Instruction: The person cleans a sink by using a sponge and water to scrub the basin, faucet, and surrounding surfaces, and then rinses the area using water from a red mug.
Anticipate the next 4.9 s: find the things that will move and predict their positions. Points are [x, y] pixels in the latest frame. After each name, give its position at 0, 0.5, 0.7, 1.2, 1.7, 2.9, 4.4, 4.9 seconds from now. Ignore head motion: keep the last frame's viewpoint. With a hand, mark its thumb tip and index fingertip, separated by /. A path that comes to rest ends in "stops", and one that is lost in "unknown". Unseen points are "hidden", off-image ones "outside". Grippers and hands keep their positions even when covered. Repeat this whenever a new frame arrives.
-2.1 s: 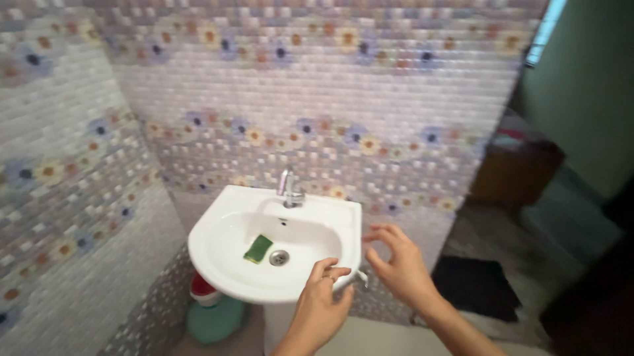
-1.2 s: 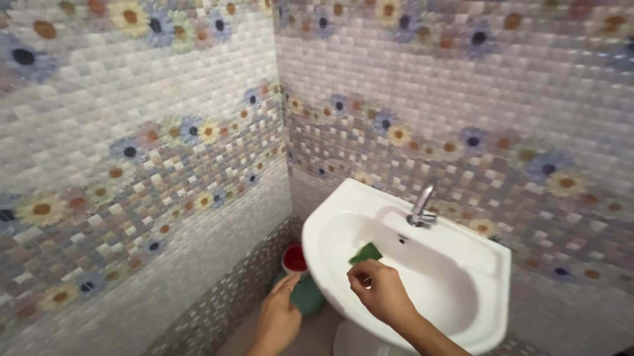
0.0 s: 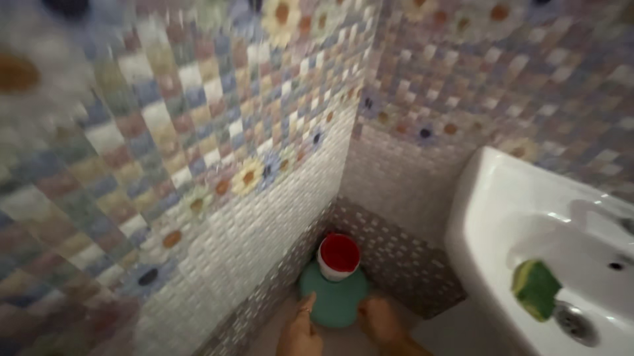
red plastic mug: [340, 253] [349, 266] [357, 264] [387, 269] [390, 266] outside hidden hidden
left hand: [305, 325]/[311, 296] [318, 329]/[320, 303] [323, 320]/[328, 299] [346, 309]/[353, 291] [343, 335]/[356, 295] outside unknown
right hand: [363, 316]/[368, 323] [343, 296]/[350, 284] [345, 294]/[354, 284] [366, 287]/[368, 289] [371, 285]/[369, 278] outside unknown

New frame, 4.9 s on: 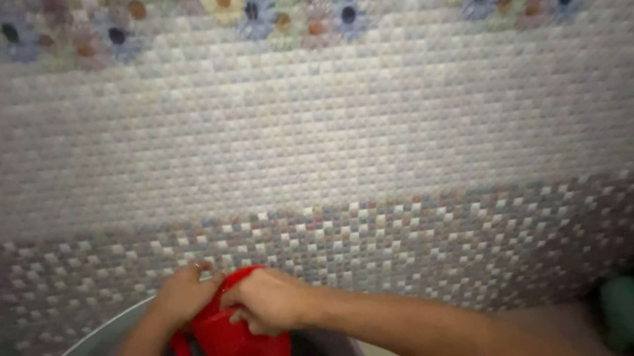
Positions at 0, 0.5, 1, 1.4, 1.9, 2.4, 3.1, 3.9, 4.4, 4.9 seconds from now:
red plastic mug: [236, 324] [297, 244] [384, 197] [464, 181] [376, 134] [557, 116] outside outside outside outside
left hand: [220, 274]/[204, 267] [247, 227]/[243, 236] [332, 178]/[336, 186] [393, 166]/[395, 169] [297, 115]/[300, 130] [442, 87]/[445, 102] outside outside outside outside
right hand: [249, 321]/[228, 312] [311, 220]/[293, 215] [417, 183]/[401, 174] [516, 173]/[495, 168] [438, 113]/[426, 107] outside/[632, 86] unknown

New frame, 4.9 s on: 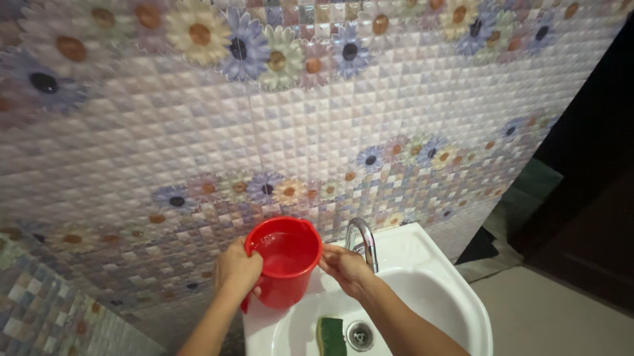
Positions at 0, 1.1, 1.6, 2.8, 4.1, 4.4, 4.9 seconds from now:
green and yellow sponge: [331, 337] [331, 337] [331, 335] [351, 341] [316, 343] [417, 325] [338, 348]
left hand: [251, 253]/[256, 245] [345, 274]/[349, 274] [323, 299]/[338, 274] [293, 351]/[304, 314] [298, 343]/[307, 312] stops
right hand: [328, 257]/[318, 250] [339, 289]/[338, 288] [323, 345]/[346, 330] [353, 352]/[356, 342] [324, 354]/[325, 347] [423, 340]/[424, 327] outside

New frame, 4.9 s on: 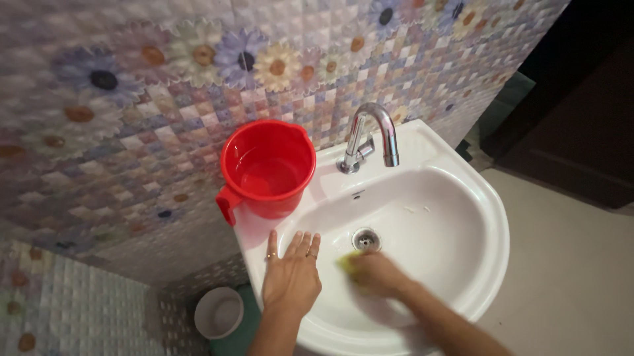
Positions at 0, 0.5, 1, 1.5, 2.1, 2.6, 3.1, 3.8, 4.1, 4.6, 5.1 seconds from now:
green and yellow sponge: [351, 263] [326, 254] [367, 228] [416, 231] [427, 236] [372, 276] [333, 289] [352, 290] [360, 290] [373, 290] hidden
left hand: [309, 265]/[315, 234] [313, 265]/[317, 235] [311, 265]/[317, 234] [310, 265]/[315, 234] [308, 265]/[315, 236] [307, 267]/[314, 240] [311, 273]/[312, 244] [311, 264]/[312, 244] [313, 264]/[313, 245] [321, 267]/[317, 243] [306, 239]/[312, 233]
right hand: [356, 280]/[356, 274] [320, 281]/[315, 270] [365, 240]/[366, 229] [408, 245]/[411, 236] [420, 253]/[418, 245] [376, 286]/[380, 284] [337, 306]/[341, 305] [325, 307]/[322, 301] [415, 292]/[417, 288] [371, 302]/[368, 297] [282, 173]/[283, 170]

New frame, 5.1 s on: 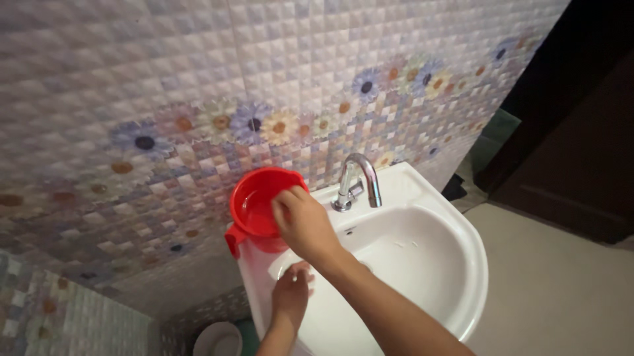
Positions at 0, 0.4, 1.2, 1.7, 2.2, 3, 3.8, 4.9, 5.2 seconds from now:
green and yellow sponge: hidden hidden [382, 304] [414, 270] [387, 254] hidden [338, 296] [345, 292] [354, 277]
left hand: [303, 269]/[309, 263] [311, 262]/[330, 258] [372, 247]/[377, 249] [332, 298]/[332, 288] [328, 302]/[332, 283] [338, 287]/[331, 283] [306, 306]/[311, 278] stops
right hand: [281, 208]/[282, 205] [263, 193]/[260, 194] [359, 224]/[366, 243] [415, 290]/[406, 284] [387, 266]/[382, 256] [333, 315]/[330, 302] [347, 308]/[337, 296] [350, 309]/[345, 286] [365, 290]/[361, 269]

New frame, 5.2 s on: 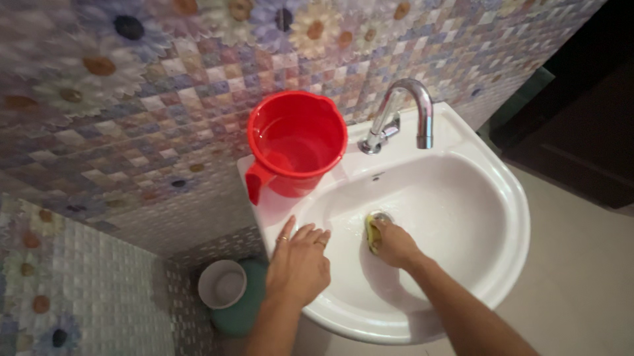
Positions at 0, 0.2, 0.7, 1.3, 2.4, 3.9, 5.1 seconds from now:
green and yellow sponge: [372, 231] [377, 223] [376, 229] [337, 235] [348, 277] [343, 265] [340, 230]
left hand: [321, 257]/[325, 231] [320, 258]/[324, 232] [322, 259]/[324, 235] [325, 247]/[326, 225] [311, 251]/[319, 215] [311, 251]/[320, 220] [313, 251]/[319, 220]
right hand: [380, 244]/[376, 222] [378, 239]/[371, 224] [384, 248]/[369, 222] [326, 258]/[326, 235] [346, 281]/[356, 274] [352, 276]/[340, 253] [347, 249]/[343, 223]

